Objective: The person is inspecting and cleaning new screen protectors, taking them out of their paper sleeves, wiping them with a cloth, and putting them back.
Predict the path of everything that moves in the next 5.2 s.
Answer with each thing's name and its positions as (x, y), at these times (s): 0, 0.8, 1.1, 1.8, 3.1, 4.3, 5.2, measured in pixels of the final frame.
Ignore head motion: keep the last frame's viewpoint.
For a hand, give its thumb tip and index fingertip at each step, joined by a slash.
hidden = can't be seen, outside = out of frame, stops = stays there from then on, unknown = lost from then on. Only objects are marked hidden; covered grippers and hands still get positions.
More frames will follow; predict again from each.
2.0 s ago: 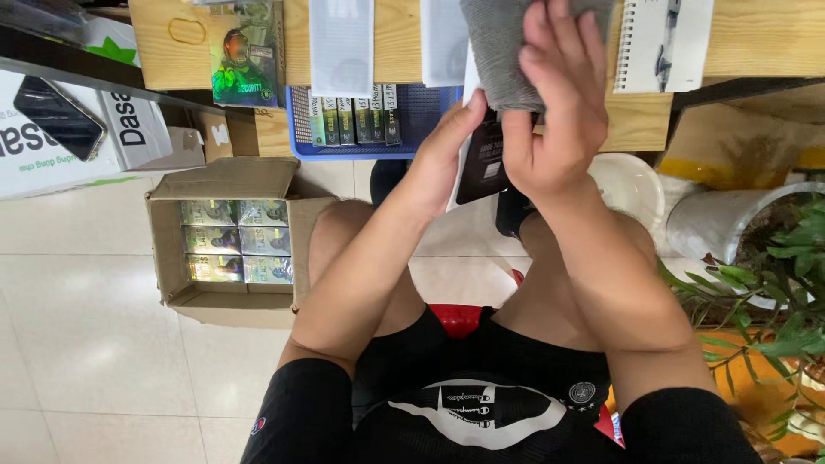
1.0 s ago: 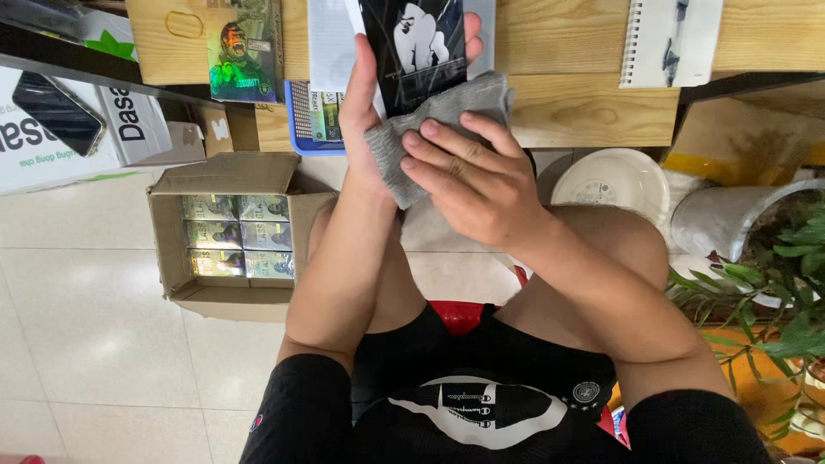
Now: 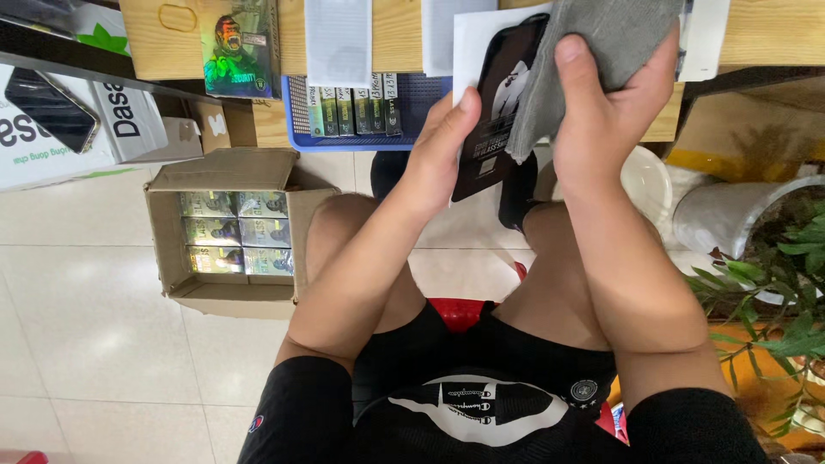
black glass screen protector: (498, 103) (412, 65) (453, 82) (483, 136) (416, 80) (465, 154) (426, 89)
white paper sleeve: (472, 58) (367, 75) (403, 32) (476, 51) (366, 91) (449, 57) (377, 113)
gray cleaning cloth: (586, 58) (471, 130) (530, 83) (532, 71) (415, 202) (497, 82) (411, 208)
left hand: (473, 95)/(505, 72) (359, 37)/(447, 19) (403, 52)/(439, 36) (480, 81)/(511, 54) (355, 46)/(444, 16) (458, 75)/(498, 64) (360, 37)/(458, 19)
right hand: (573, 45)/outside (455, 124)/(498, 100) (506, 72)/(540, 73) (528, 61)/(557, 57) (410, 175)/(441, 175) (488, 103)/(482, 91) (438, 210)/(414, 204)

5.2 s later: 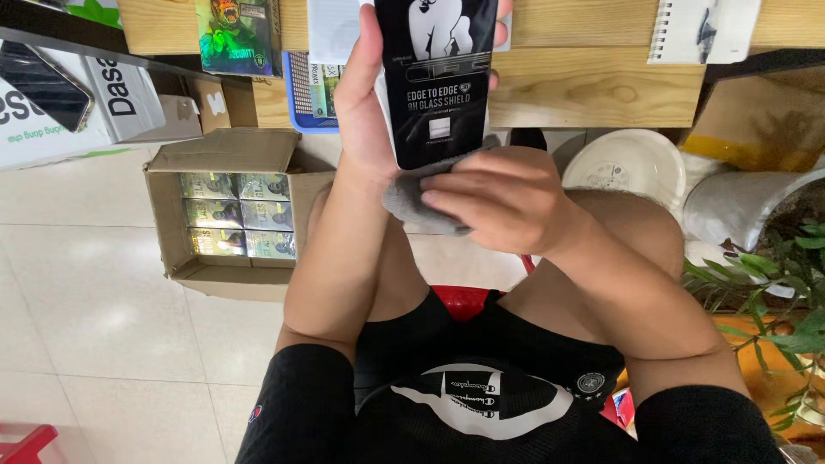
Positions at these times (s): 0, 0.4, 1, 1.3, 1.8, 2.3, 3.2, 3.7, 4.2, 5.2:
black glass screen protector: (438, 71) (440, 74) (483, 85) (486, 159) (483, 32) (431, 68) (468, 75) (521, 117) (512, 123) (521, 114)
white paper sleeve: (384, 97) (383, 96) (421, 89) (480, 53) (432, 22) (376, 92) (406, 36) (506, 61) (503, 58) (454, 63)
gray cleaning cloth: (420, 201) (619, 87) (673, 57) (537, 74) (488, 113) (431, 171) (581, 100) (612, 80) (593, 82) (644, 71)
left hand: (368, 12)/outside (362, 12)/outside (419, 36)/(525, 23) (489, 78)/(535, 71) (426, 50)/(496, 63) (359, 21)/(475, 14) (409, 41)/(493, 10) (510, 101)/(543, 53) (507, 97)/(540, 56) (453, 81)/(521, 82)
right hand: (448, 204)/(424, 196) (699, 46)/outside (645, 60)/(678, 39) (558, 87)/(562, 44) (510, 143)/(458, 102) (427, 179)/(409, 165) (588, 94)/(600, 62) (574, 70)/(625, 64) (566, 66)/(646, 22) (668, 10)/(684, 8)

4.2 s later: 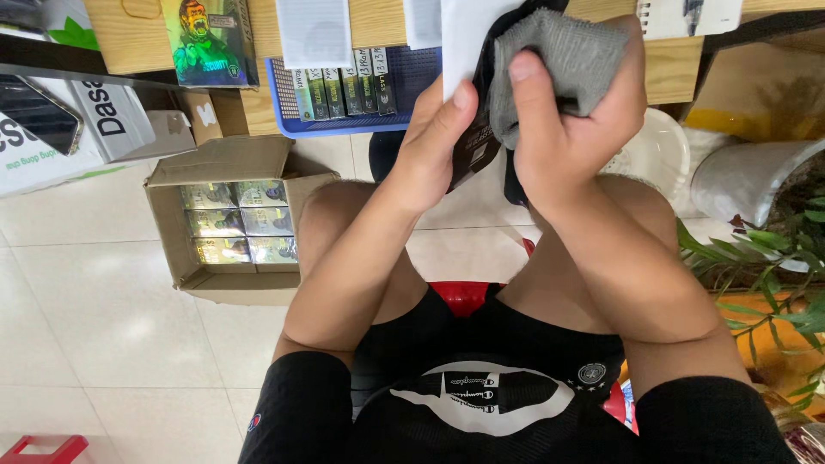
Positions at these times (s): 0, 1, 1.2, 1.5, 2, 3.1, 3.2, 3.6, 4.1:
black glass screen protector: (481, 116) (487, 106) (483, 101) (485, 107) (454, 78) (411, 78) (404, 73) (414, 76) (464, 87)
white paper sleeve: (464, 49) (413, 59) (410, 53) (434, 50) (397, 68) (361, 99) (355, 99) (373, 92) (429, 29)
gray cleaning cloth: (557, 67) (608, 51) (616, 58) (605, 57) (487, 96) (397, 184) (396, 190) (482, 113) (512, 33)
left hand: (470, 90)/(505, 43) (414, 77)/(483, 73) (414, 74)/(482, 75) (435, 76)/(492, 55) (391, 55)/(462, 36) (343, 23)/(448, 9) (332, 21)/(437, 6) (371, 28)/(433, 9) (436, 43)/(486, 29)
right hand: (527, 53)/outside outside outside (605, 30)/outside (453, 95)/(517, 91) (410, 151)/(412, 156) (407, 155)/(414, 162) (450, 131)/(495, 98) (509, 13)/outside

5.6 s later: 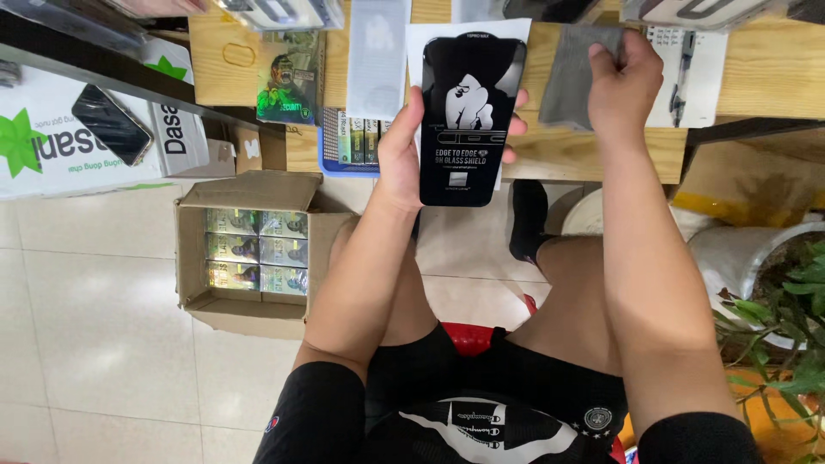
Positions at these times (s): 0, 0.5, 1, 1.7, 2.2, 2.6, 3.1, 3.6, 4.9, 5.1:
black glass screen protector: (468, 119) (489, 46) (549, 115) (677, 97) (655, 79) hidden hidden hidden hidden hidden
white paper sleeve: (419, 64) (473, 39) (505, 82) (518, 91) (532, 111) (509, 123) (468, 88) (524, 108) (508, 76) (505, 80)
gray cleaning cloth: (577, 77) (611, 52) stops
left hand: (413, 90)/(498, 73) (471, 83)/(480, 53) (512, 112)/(509, 58) (493, 111)/(500, 94) (514, 129)/(526, 111) (512, 119)/(511, 123) (434, 74)/(426, 62) (499, 118)/(451, 102) (442, 94)/(442, 81) (403, 90)/(435, 66)
right hand: (594, 50)/(600, 62) (548, 59)/(550, 34) (585, 84)/(586, 25) (808, 95)/(762, 26) (717, 91)/(752, 30) (550, 111)/(549, 71) (496, 147)/(501, 145) (510, 115)/(578, 95) (562, 101)/(573, 101) (563, 98)/(567, 102)

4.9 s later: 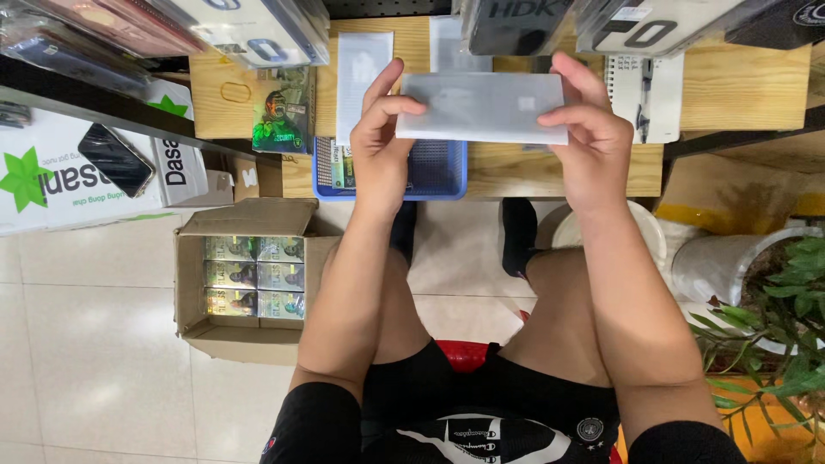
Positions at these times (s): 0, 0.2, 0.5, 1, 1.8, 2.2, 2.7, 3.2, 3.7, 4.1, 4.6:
white paper sleeve: (482, 107) (480, 110) (463, 103) (489, 130) (488, 103) (425, 100) (458, 118) (484, 118) (468, 126) (466, 80) (461, 80)
left hand: (424, 124)/(422, 114) (388, 122)/(416, 100) (427, 121)/(382, 63) (476, 136)/(434, 115) (420, 104)/(396, 80) (417, 114)/(418, 94) (448, 129)/(448, 113) (467, 146)/(469, 123) (440, 122)/(436, 99) (468, 137)/(445, 107) (395, 117)/(365, 86)
right hand: (534, 127)/(542, 126) (535, 124)/(537, 128) (548, 132)/(544, 92) (481, 138)/(544, 110) (520, 125)/(535, 121) (443, 190)/(443, 170) (478, 143)/(490, 157) (499, 129)/(490, 129) (493, 130)/(491, 131) (489, 87)/(489, 85) (483, 123)/(488, 111)

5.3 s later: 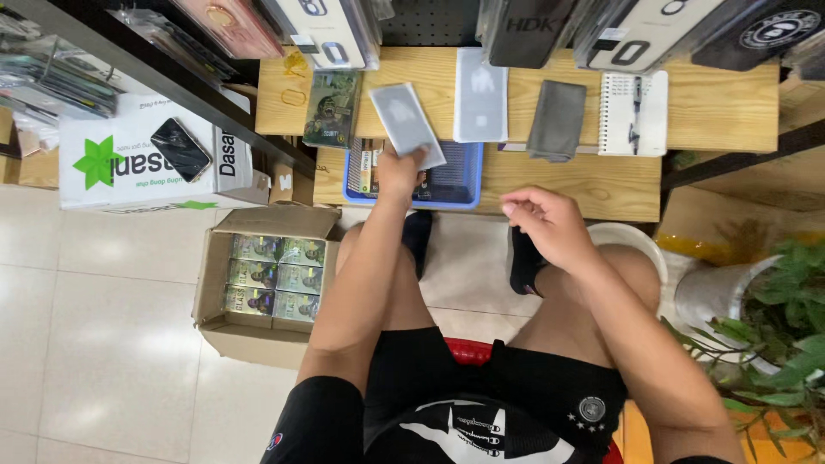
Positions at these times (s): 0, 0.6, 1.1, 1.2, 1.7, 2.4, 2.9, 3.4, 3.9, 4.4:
white paper sleeve: (407, 126) (442, 353) (438, 377) (437, 374) (441, 373) outside outside outside outside outside
black glass screen protector: hidden hidden (451, 239) (448, 237) (448, 235) (506, 312) (574, 304) (506, 367) (478, 384) (471, 369)
left hand: (426, 149)/(406, 142) (446, 283)/(448, 257) (434, 272)/(479, 284) (426, 268)/(479, 281) (416, 265)/(487, 284) (459, 313)/(522, 356) (481, 393)/(533, 397) (472, 337)/(546, 375) (443, 324)/(518, 358) (433, 319)/(501, 334)
right hand: (508, 209)/(503, 199) (457, 338)/(455, 341) (459, 332)/(461, 328) (454, 336)/(457, 335) (453, 336)/(454, 348) (532, 318)/(498, 277) (657, 287)/(603, 234) (583, 323)/(524, 276) (549, 400)/(508, 317) (488, 422)/(481, 335)

